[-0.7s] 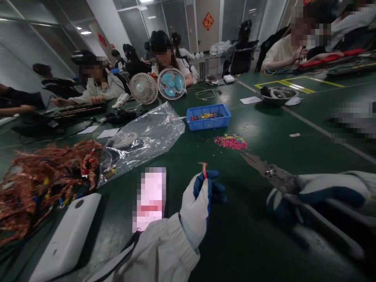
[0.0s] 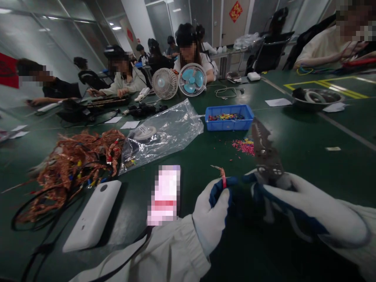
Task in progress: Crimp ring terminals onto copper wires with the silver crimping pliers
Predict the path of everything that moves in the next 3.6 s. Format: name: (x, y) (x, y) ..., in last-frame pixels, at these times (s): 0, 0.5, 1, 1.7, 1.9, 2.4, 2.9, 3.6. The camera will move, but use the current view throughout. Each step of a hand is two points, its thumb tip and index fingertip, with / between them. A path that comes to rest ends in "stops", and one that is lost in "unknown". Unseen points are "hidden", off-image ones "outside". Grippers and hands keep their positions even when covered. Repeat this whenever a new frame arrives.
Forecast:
silver crimping pliers: (268, 159) (272, 161) (277, 164) (258, 182) (258, 182) (255, 182) stops
left hand: (235, 185)/(234, 184) (235, 187)/(227, 182) (240, 189)/(236, 185) (242, 193)/(241, 190) (241, 193)/(240, 189) (239, 192)/(240, 192) (237, 192)/(239, 194) (236, 191)/(237, 195)

